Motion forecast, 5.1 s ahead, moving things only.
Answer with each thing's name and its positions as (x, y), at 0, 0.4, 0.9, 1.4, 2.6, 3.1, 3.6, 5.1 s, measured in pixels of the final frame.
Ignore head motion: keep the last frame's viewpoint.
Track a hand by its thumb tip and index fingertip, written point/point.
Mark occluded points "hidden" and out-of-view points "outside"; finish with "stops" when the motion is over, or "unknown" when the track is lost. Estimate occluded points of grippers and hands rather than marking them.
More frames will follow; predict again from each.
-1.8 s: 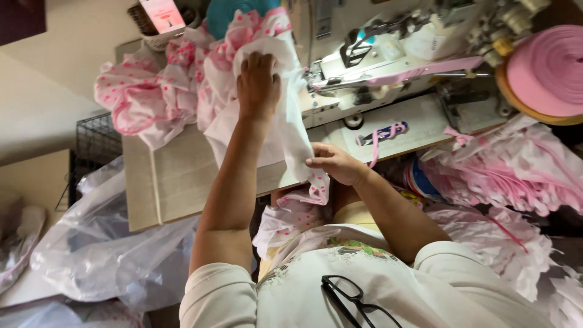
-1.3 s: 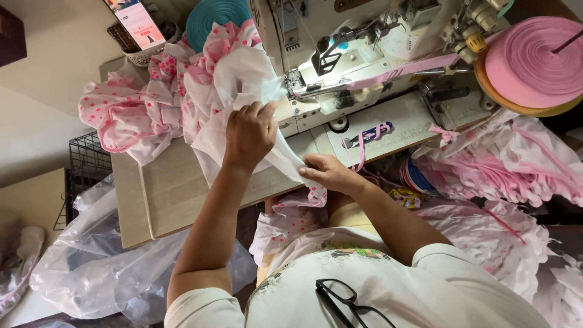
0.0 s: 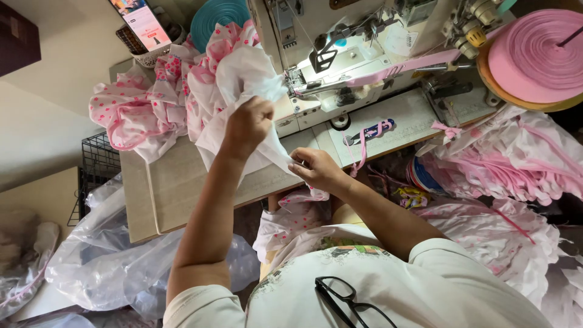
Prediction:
white garment with pink dots and pink trim: (260, 123) (225, 146) (275, 135) (277, 131) (277, 117) (270, 103) (271, 105) (262, 87)
left hand: (265, 119)/(268, 120) (197, 120)/(197, 117) (271, 115)/(277, 109) (280, 102)/(282, 92) (280, 125)/(281, 124) (263, 121)/(246, 102) (284, 146)/(281, 133) (268, 94)/(262, 85)
right hand: (289, 167)/(293, 163) (254, 180)/(258, 178) (314, 159)/(307, 160) (301, 157)/(299, 152) (322, 147)/(325, 153) (323, 159)/(326, 166) (303, 122)/(307, 127) (313, 127)/(311, 136)

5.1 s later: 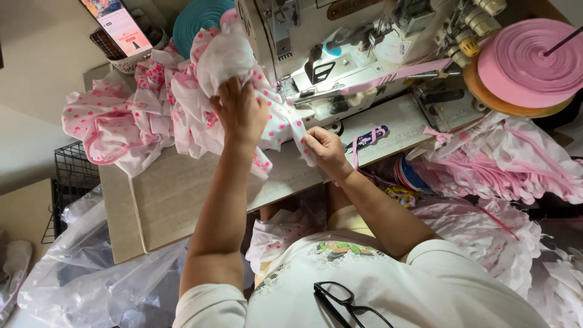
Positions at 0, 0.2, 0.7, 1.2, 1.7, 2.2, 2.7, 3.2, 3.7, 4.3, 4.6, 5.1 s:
white garment with pink dots and pink trim: (251, 96) (249, 91) (233, 71) (219, 110) (288, 160) (235, 155) (259, 146) (280, 155) (287, 151) (279, 144) (285, 140) (282, 139)
left hand: (257, 102)/(251, 93) (249, 91)/(246, 75) (257, 99)/(261, 74) (230, 145)/(228, 136) (283, 213)/(290, 199) (219, 205)/(222, 215) (276, 124)/(278, 104) (294, 123)/(276, 100) (277, 107)/(272, 89) (304, 152)/(294, 133) (285, 139)/(285, 114) (256, 85)/(253, 79)
right hand: (304, 136)/(303, 145) (300, 133)/(300, 141) (292, 124)/(288, 119) (303, 138)/(292, 131) (361, 153)/(371, 154) (269, 185)/(266, 174) (288, 166)/(288, 167) (333, 154)/(334, 157) (325, 141)/(330, 143) (312, 143)/(318, 146) (318, 146)/(323, 150) (301, 146)/(305, 150)

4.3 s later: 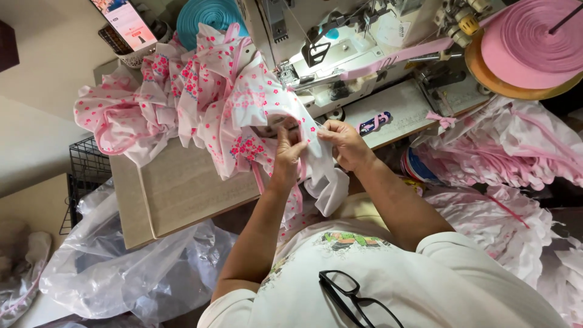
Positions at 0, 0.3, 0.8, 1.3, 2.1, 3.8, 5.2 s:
white garment with pink dots and pink trim: (282, 132) (288, 127) (286, 129) (289, 138) (272, 145) (221, 145) (221, 145)
white fabric piece with pink dots: (296, 223) (296, 223) (296, 223) (296, 223) (296, 223) (296, 223) (278, 216)
left hand: (308, 139)/(297, 121) (288, 126)/(288, 101) (260, 75)/(257, 69) (296, 166)/(289, 159) (260, 175)/(277, 158) (214, 185)/(217, 188) (264, 218)/(260, 206)
right hand: (315, 131)/(322, 134) (322, 133)/(326, 137) (305, 134)/(309, 138) (305, 132)/(300, 115) (300, 137)/(294, 120) (349, 164)/(344, 167) (292, 202)/(282, 195)

